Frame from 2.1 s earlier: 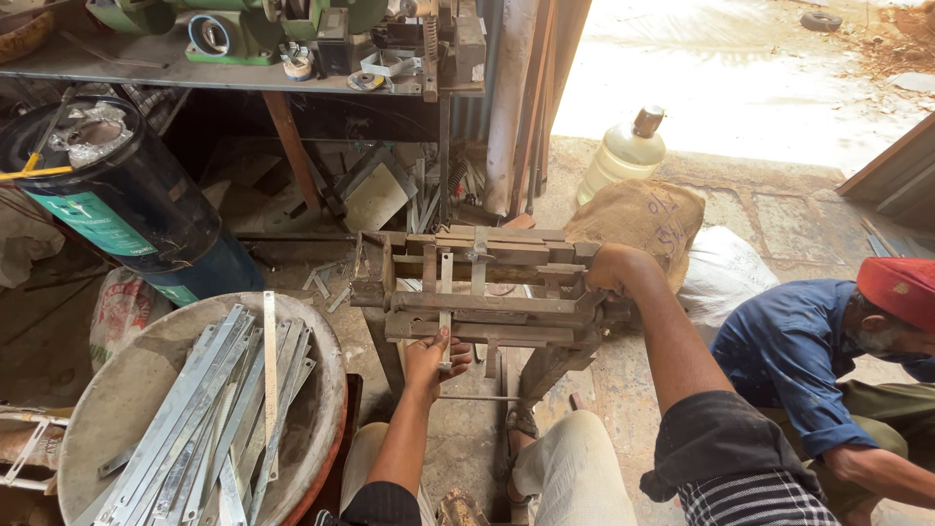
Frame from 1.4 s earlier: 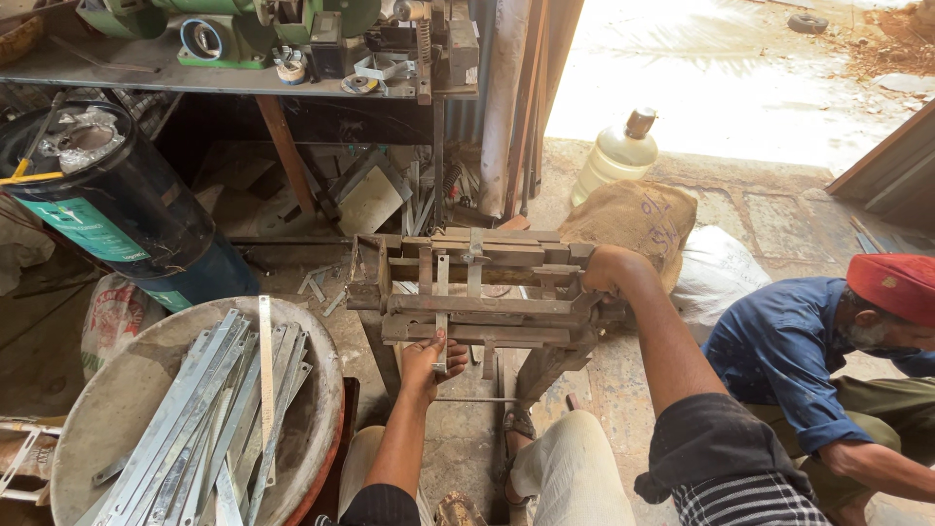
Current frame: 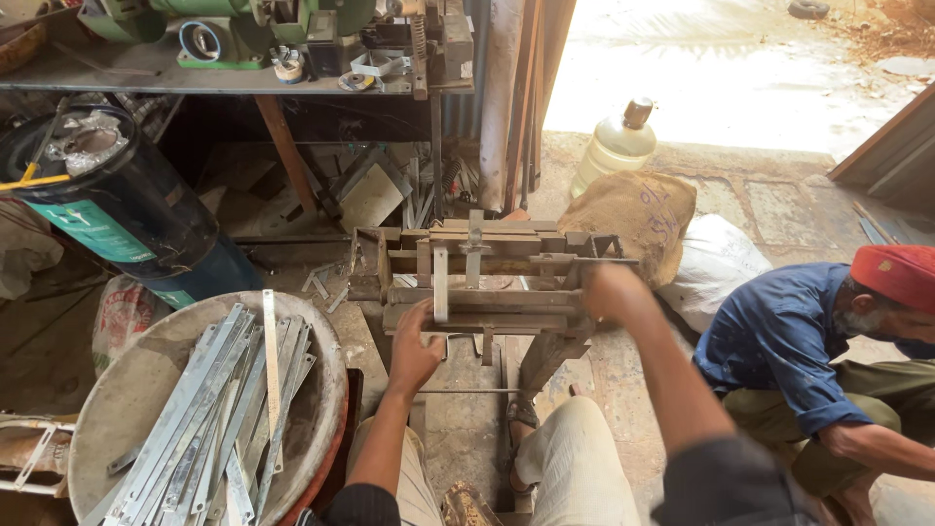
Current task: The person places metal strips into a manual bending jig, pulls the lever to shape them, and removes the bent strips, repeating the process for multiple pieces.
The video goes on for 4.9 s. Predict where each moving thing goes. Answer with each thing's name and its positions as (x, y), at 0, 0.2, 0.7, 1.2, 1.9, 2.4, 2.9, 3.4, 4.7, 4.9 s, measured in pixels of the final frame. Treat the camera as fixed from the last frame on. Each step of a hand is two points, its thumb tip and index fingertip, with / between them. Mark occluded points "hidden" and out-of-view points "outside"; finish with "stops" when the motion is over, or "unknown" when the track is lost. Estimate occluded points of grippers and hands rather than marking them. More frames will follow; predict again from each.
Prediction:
galvanized metal strip: (440, 286) (438, 277) (408, 351) (449, 357) (549, 374) hidden hidden hidden hidden hidden
galvanized metal strip: (272, 380) (272, 380) (272, 380) (272, 380) (272, 380) (272, 380) (273, 347) (271, 373) (438, 361) (438, 364)
bending jig lever: (590, 297) (585, 282) (581, 282) (586, 279) (584, 277) (586, 285) (587, 272) (593, 282) stops
left hand: (433, 333)/(431, 301) (446, 314)/(446, 307) (432, 393)/(436, 403) (453, 384)/(464, 401) (551, 383)/(554, 383) (634, 439)/(645, 421) (325, 373)/(310, 368) (282, 398)/(253, 401) (436, 397)/(441, 403) (437, 397)/(443, 406)
right hand: (589, 303)/(593, 296) (587, 278)/(602, 283) (576, 277)/(593, 285) (580, 276)/(595, 284) (578, 265)/(588, 267) (588, 269)/(593, 272) (585, 267)/(594, 275) (589, 276)/(608, 288) (587, 271)/(598, 280) (589, 271)/(600, 283)

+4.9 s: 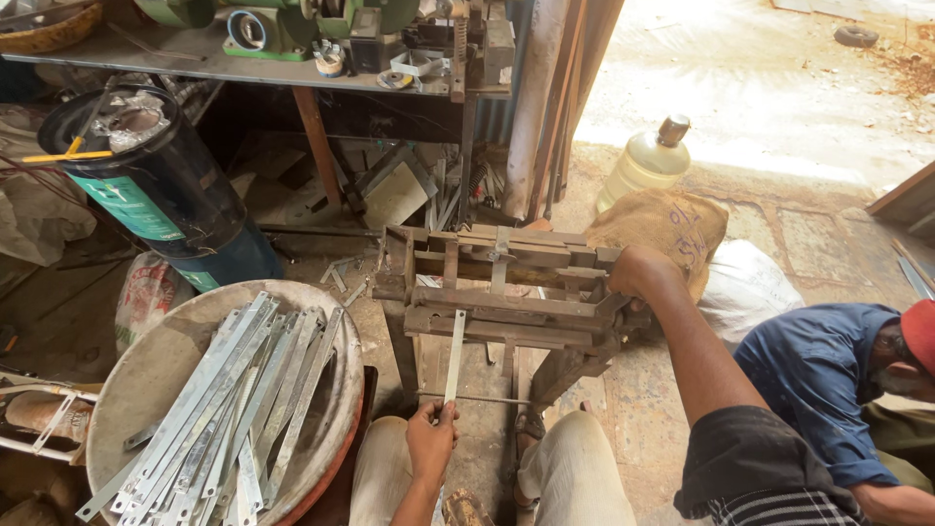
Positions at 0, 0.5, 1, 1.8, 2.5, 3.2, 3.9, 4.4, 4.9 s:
galvanized metal strip: (454, 368) (454, 372) (459, 328) (459, 329) (457, 355) (432, 413) (449, 393) (462, 324) (463, 313)
bending jig lever: (615, 298) (614, 297) (614, 298) (611, 302) (604, 343) (612, 301) stops
left hand: (452, 402)/(456, 411) (454, 375)/(459, 384) (460, 332)/(465, 343) (459, 331)/(465, 342) (425, 348)/(431, 325) (432, 399)/(435, 388) (446, 411)/(460, 422) (461, 339)/(471, 356) (461, 334)/(473, 346)
right hand: (616, 286)/(626, 298) (615, 286)/(624, 296) (616, 286)/(623, 297) (616, 290)/(625, 294) (598, 361)/(620, 346) (612, 289)/(625, 303) stops

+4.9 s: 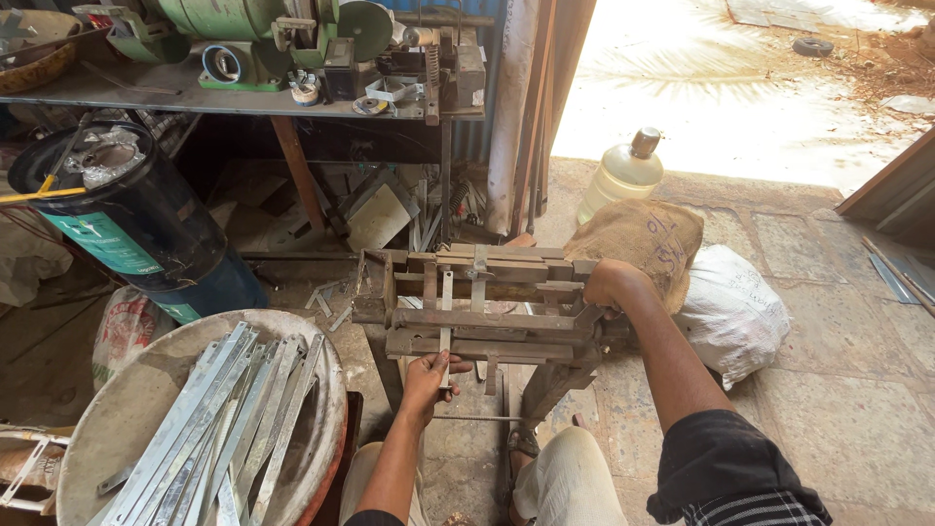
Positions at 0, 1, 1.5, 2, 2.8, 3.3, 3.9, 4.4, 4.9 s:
galvanized metal strip: (446, 329) (448, 333) (437, 331) (412, 374) (654, 489) hidden hidden hidden hidden
bending jig lever: (592, 310) (589, 352) (593, 308) (592, 305) (588, 304) (586, 313) (593, 307) (590, 304) (586, 302)
left hand: (445, 350)/(457, 361) (422, 370)/(425, 343) (432, 367)/(436, 365) (409, 360)/(429, 374) (651, 504)/(653, 494) (692, 491)/(697, 478) (314, 407)/(286, 395) (283, 449)/(257, 460) (204, 430)/(206, 427)
right hand: (594, 298)/(602, 311) (585, 368)/(604, 352) (601, 302)/(612, 313) (594, 295)/(608, 308) (597, 300)/(605, 311) (595, 305)/(600, 309) (599, 301)/(605, 313) (593, 292)/(599, 307) (599, 296)/(606, 305)

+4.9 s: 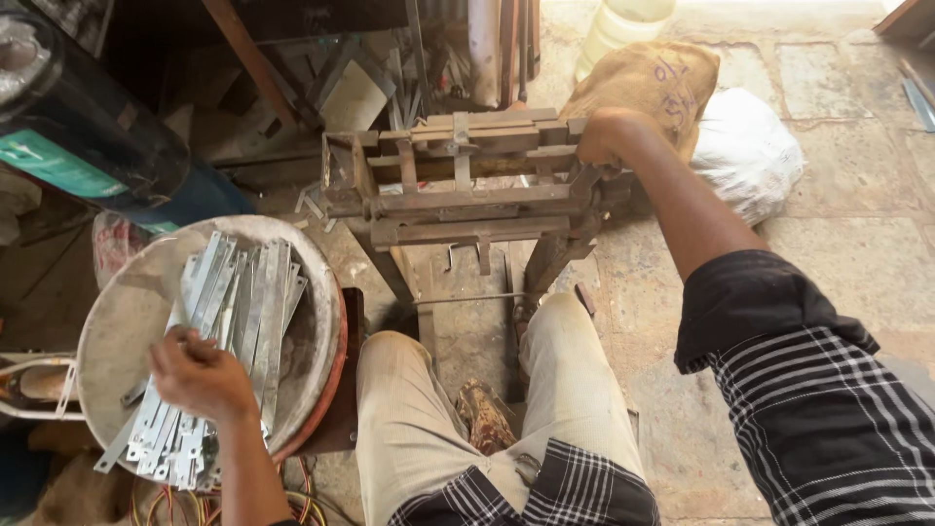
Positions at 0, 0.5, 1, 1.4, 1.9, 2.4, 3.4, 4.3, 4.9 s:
galvanized metal strip: (183, 314) (332, 288) (427, 304) (434, 276) (436, 255) (437, 254) (433, 257) (429, 305) (441, 294)
bending jig lever: (587, 171) (602, 181) (593, 182) (594, 184) (594, 184) (594, 184) (581, 230) (592, 187) (589, 185)
left hand: (193, 330)/(194, 327) (332, 281)/(327, 259) (427, 313)/(440, 312) (435, 266)/(447, 269) (436, 243)/(448, 250) (437, 243)/(449, 250) (379, 253)/(382, 246) (439, 325)/(439, 326) (439, 309)/(456, 320)
right hand: (602, 163)/(609, 173) (609, 176)/(618, 183) (596, 169)/(602, 184) (599, 172)/(604, 185) (600, 167)/(604, 185) (601, 166)/(605, 183) (575, 256)/(589, 246) (602, 184)/(613, 192) (598, 178)/(607, 190)

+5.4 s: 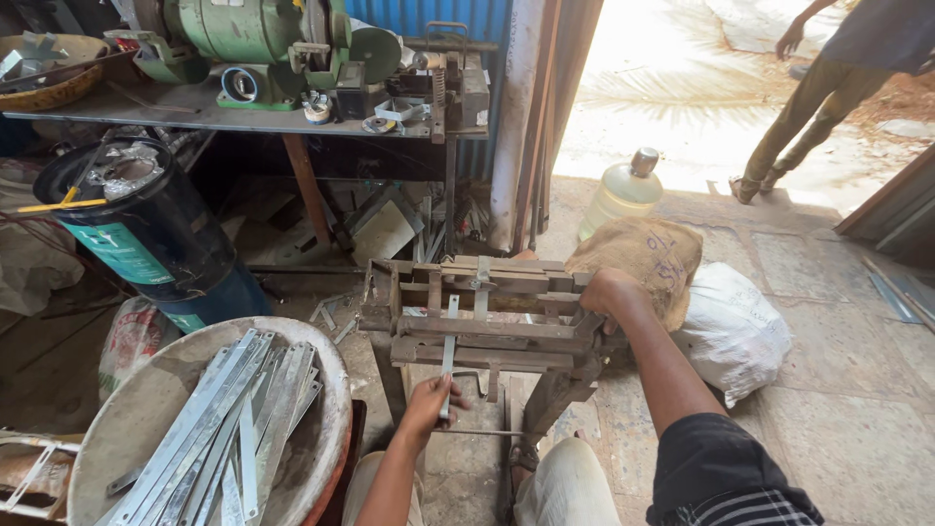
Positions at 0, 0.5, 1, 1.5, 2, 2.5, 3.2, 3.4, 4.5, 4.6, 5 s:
galvanized metal strip: (449, 358) (450, 337) (449, 336) (448, 346) (448, 322) (442, 367) outside hidden hidden hidden hidden
galvanized metal strip: hidden hidden hidden hidden hidden hidden hidden hidden hidden (247, 423) (252, 460)
bending jig lever: (590, 317) (589, 318) (589, 320) (585, 368) (595, 331) (588, 316) stops
left hand: (448, 373)/(457, 389) (447, 356)/(455, 368) (449, 356)/(457, 368) (411, 352)/(428, 363) (434, 362)/(441, 333) (439, 409)/(446, 404) (645, 511)/(642, 516) (677, 504)/(692, 493) (268, 449)/(259, 441) (264, 453)/(243, 440) (258, 498)/(249, 501)
right hand: (594, 301)/(596, 313) (590, 305)/(597, 315) (592, 304)/(596, 312) (577, 389)/(594, 383) (587, 316)/(607, 319) (591, 303)/(598, 313) (604, 302)/(605, 301) (597, 315)/(599, 319) (606, 318)/(609, 321) (599, 314)/(608, 321) (591, 305)/(601, 319)

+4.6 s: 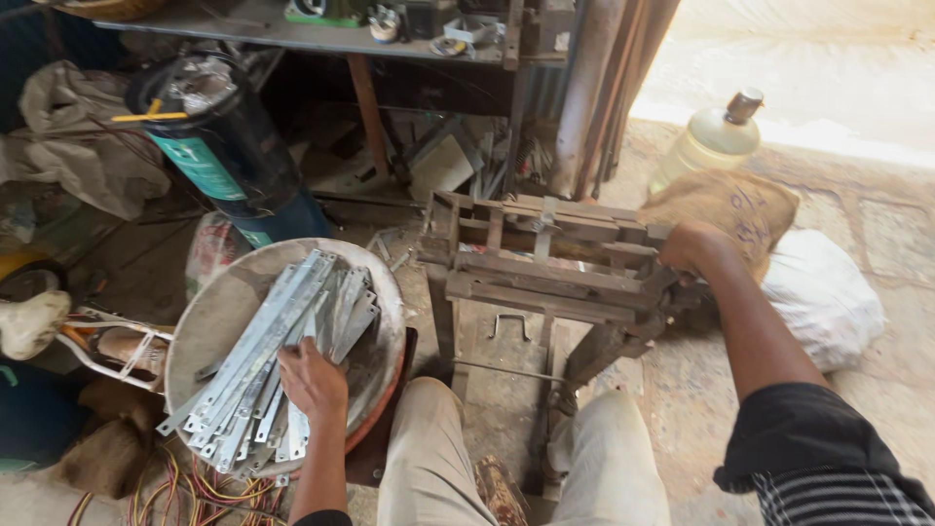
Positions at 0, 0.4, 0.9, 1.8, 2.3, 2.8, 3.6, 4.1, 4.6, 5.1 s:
galvanized metal strip: (316, 333) (320, 366) (440, 324) (498, 314) (501, 306) (502, 310) (499, 310) (500, 312) (499, 319) (507, 283)
bending jig lever: (662, 272) (663, 273) (658, 272) (659, 274) (664, 273) (662, 276) (662, 276) (661, 279) (653, 327) (663, 295)
left hand: (330, 361)/(312, 348) (325, 399)/(317, 401) (433, 372)/(444, 378) (502, 310)/(508, 324) (507, 291)/(514, 306) (506, 294)/(511, 308) (506, 293)/(511, 307) (505, 294)/(510, 308) (472, 295)/(480, 309) (503, 315)/(509, 280)
right hand: (671, 268)/(680, 277) (667, 257)/(676, 273) (666, 261)/(670, 276) (667, 259)/(670, 276) (672, 255)/(675, 270) (671, 262)/(674, 277) (671, 257)/(672, 272) (674, 263)/(678, 277) (646, 343)/(662, 342) (658, 279)/(672, 280)

